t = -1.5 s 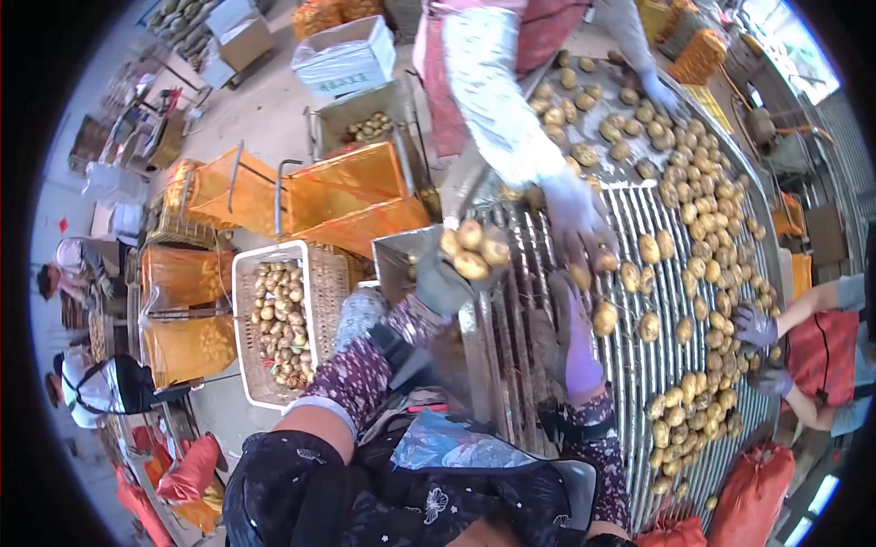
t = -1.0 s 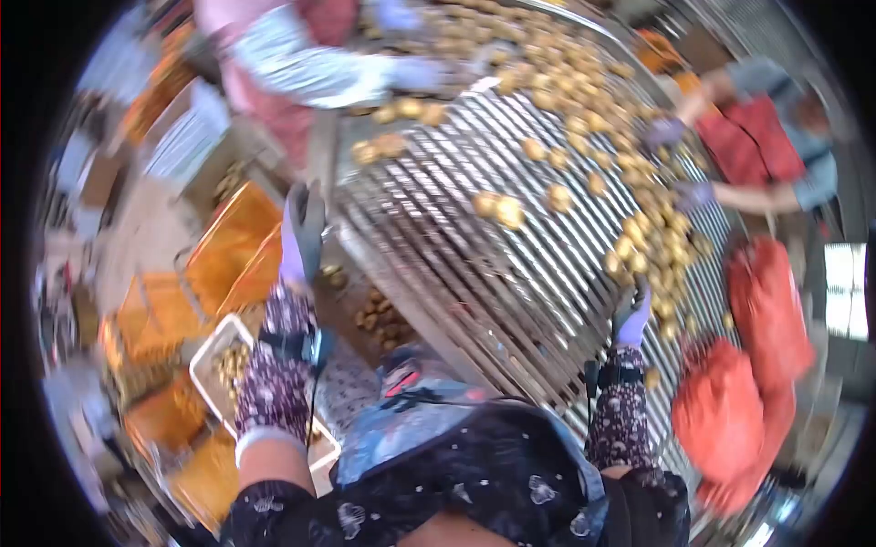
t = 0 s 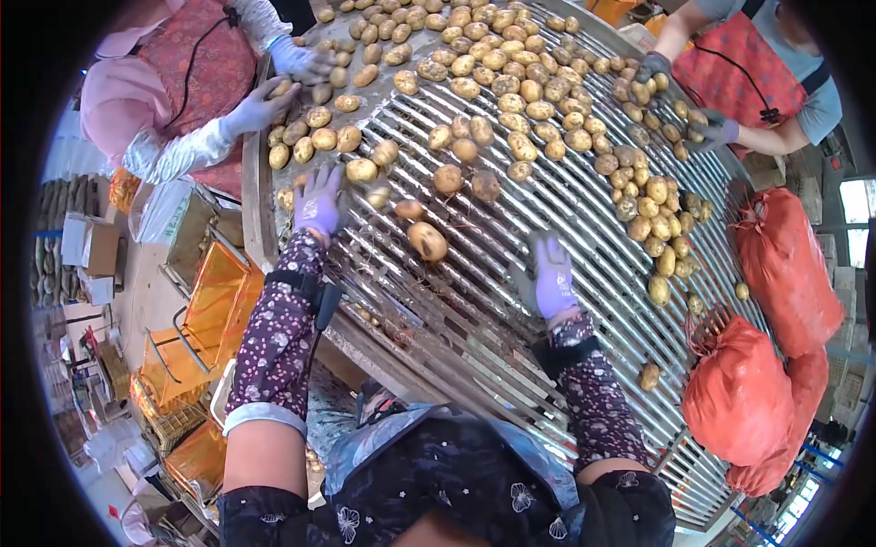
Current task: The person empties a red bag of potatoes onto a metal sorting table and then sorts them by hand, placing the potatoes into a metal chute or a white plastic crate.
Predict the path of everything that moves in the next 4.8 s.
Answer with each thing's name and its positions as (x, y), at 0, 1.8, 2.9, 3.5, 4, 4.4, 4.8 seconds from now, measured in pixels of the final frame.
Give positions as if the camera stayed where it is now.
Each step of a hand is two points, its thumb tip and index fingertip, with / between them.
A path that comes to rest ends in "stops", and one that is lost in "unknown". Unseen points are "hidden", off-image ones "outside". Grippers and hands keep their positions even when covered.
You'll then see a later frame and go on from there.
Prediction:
blemished tan potato: (427, 241) (249, 296) hidden hidden hidden hidden hidden
brown oval potato: hidden hidden (439, 167) (336, 240) (264, 299) hidden hidden
tan potato: hidden hidden (426, 141) (329, 217) (259, 287) hidden hidden
left hand: (345, 195)/(340, 163) (225, 303)/(234, 303) (367, 228)/(392, 219) (318, 230)/(342, 217) (230, 286)/(250, 268) (179, 272)/(187, 261) (408, 277)/(407, 245)
right hand: (528, 251)/(533, 234) (371, 308)/(362, 298) (453, 154)/(444, 141) (361, 164)/(363, 154) (321, 273)/(308, 249) (452, 277)/(449, 259) (451, 205)/(459, 190)

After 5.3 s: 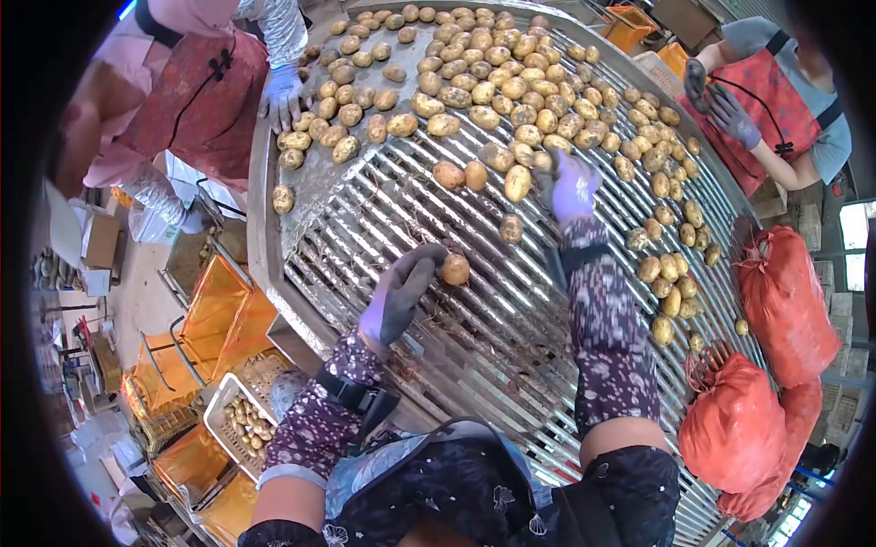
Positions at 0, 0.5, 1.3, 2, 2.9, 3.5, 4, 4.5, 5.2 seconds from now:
brown oval potato: (454, 269) (467, 291) (409, 314) hidden hidden hidden hidden hidden hidden
tan round potato: (449, 175) (449, 175) (408, 279) hidden hidden hidden hidden hidden hidden
reddish brown potato: (475, 175) (475, 175) (451, 268) hidden hidden hidden hidden hidden hidden
small yellow potato: (542, 161) (549, 203) (544, 275) hidden hidden hidden hidden hidden hidden
speckled oval potato: hidden hidden hidden hidden (452, 267) (452, 267) (507, 343) (491, 352) (495, 349)
left hand: (430, 266)/(437, 249) (462, 275)/(478, 253) (378, 281)/(409, 269) (148, 336)/(159, 315) (436, 407)/(442, 386) (499, 368)/(504, 351) (546, 322)/(556, 326) (526, 319)/(531, 326) (509, 327)/(523, 319)
right hand: (533, 169)/(546, 156) (541, 217)/(548, 193) (552, 239)/(543, 224) (170, 287)/(167, 280) (655, 402)/(658, 395) (685, 310)/(689, 309) (716, 300)/(719, 295) (742, 312)/(738, 307) (620, 175)/(630, 162)

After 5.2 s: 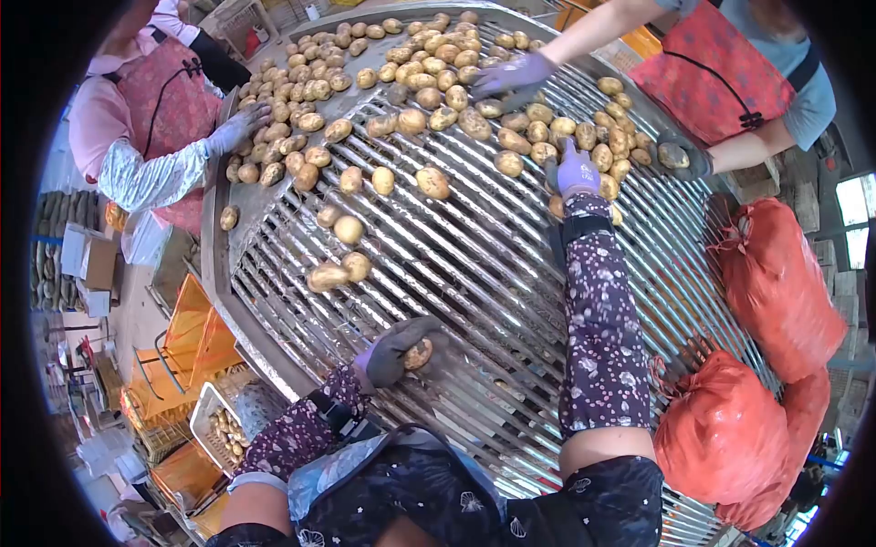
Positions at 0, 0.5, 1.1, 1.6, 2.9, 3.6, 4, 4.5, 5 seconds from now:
speckled oval potato: (418, 354) (420, 335) (414, 329) (336, 284) (277, 340) (221, 378) hidden hidden hidden
reddish round potato: (557, 206) (531, 210) (513, 255) (282, 258) (183, 346) (138, 390) hidden hidden hidden
tan round potato: hidden (529, 179) (533, 223) (341, 275) (258, 349) (195, 388) hidden hidden hidden
brown potato: (433, 183) (433, 183) (433, 183) hidden (300, 309) (220, 346) hidden hidden hidden
left hand: (416, 331)/(436, 323) (415, 305)/(443, 295) (398, 300)/(423, 290) (296, 254)/(335, 242) (226, 322)/(245, 308) (170, 367)/(176, 353) (141, 338)/(158, 327) (261, 381)/(253, 363) (307, 367)/(304, 350)
right hand: (550, 158)/(563, 144) (535, 183)/(534, 175) (520, 226)/(537, 207) (379, 171)/(389, 152) (259, 250)/(263, 225) (186, 373)/(177, 349) (156, 305)/(149, 292) (405, 295)/(427, 272) (543, 184)/(551, 176)

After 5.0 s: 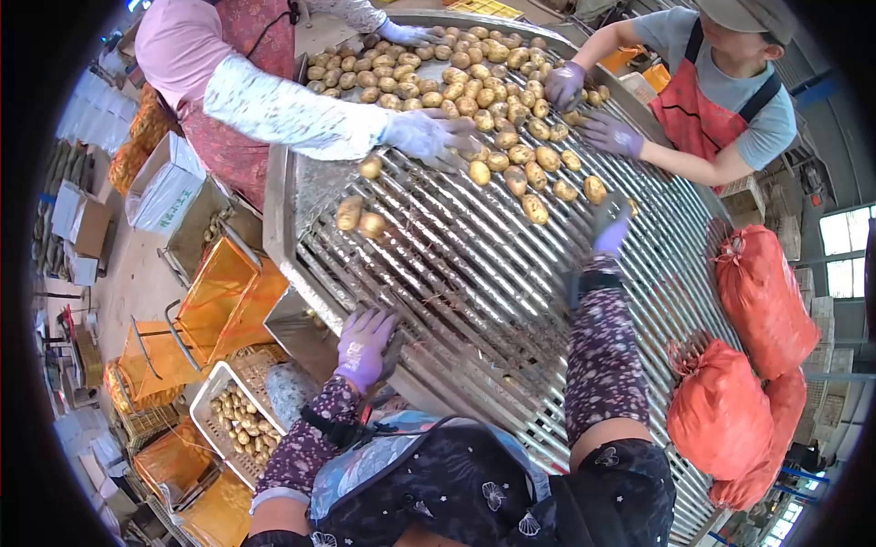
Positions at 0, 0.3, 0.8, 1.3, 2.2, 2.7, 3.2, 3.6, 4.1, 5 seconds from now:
tan oval potato: hidden (621, 193) (544, 184) (452, 250) (434, 271) (392, 262) (370, 279) (337, 311) (259, 329) hidden
tan oval potato: hidden hidden hidden (543, 158) (438, 241) (380, 235) (357, 246) (320, 274) (236, 305) hidden
brown oval potato: hidden hidden hidden hidden (475, 134) (406, 239) (383, 254) (348, 285) (258, 304) hidden
orange-tan potato: hidden hidden (480, 170) (480, 170) (480, 170) (417, 141) (399, 212) (333, 257) (237, 288) hidden
blemished round potato: (371, 226) (371, 226) (371, 226) (371, 226) (371, 226) (371, 226) (371, 226) (371, 226) (304, 247) (162, 502)
left hand: (398, 336)/(397, 318) (418, 306)/(423, 291) (476, 210)/(493, 213) (445, 225)/(462, 224) (418, 229)/(448, 225) (359, 224)/(396, 214) (334, 235)/(370, 221) (298, 264)/(337, 247) (217, 297)/(238, 274) (284, 398)/(282, 377)
right hand: (606, 197)/(609, 192) (610, 194)/(621, 184) (538, 199)/(537, 171) (543, 143)/(551, 143) (468, 135)/(473, 125) (414, 156)/(414, 144) (401, 187)/(398, 185) (389, 157)/(387, 133) (329, 232)/(320, 230) (200, 457)/(178, 437)

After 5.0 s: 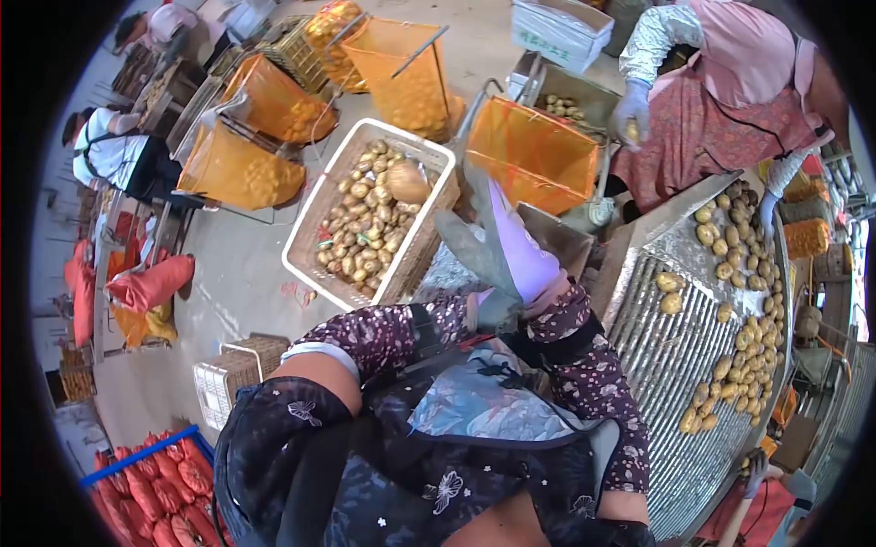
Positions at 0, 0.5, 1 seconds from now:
left hand: (534, 296)/(552, 284) (509, 306)/(520, 314) (511, 294)/(523, 301)
right hand: (464, 222)/(480, 179) (621, 350)/(633, 336) (574, 355)/(591, 345)

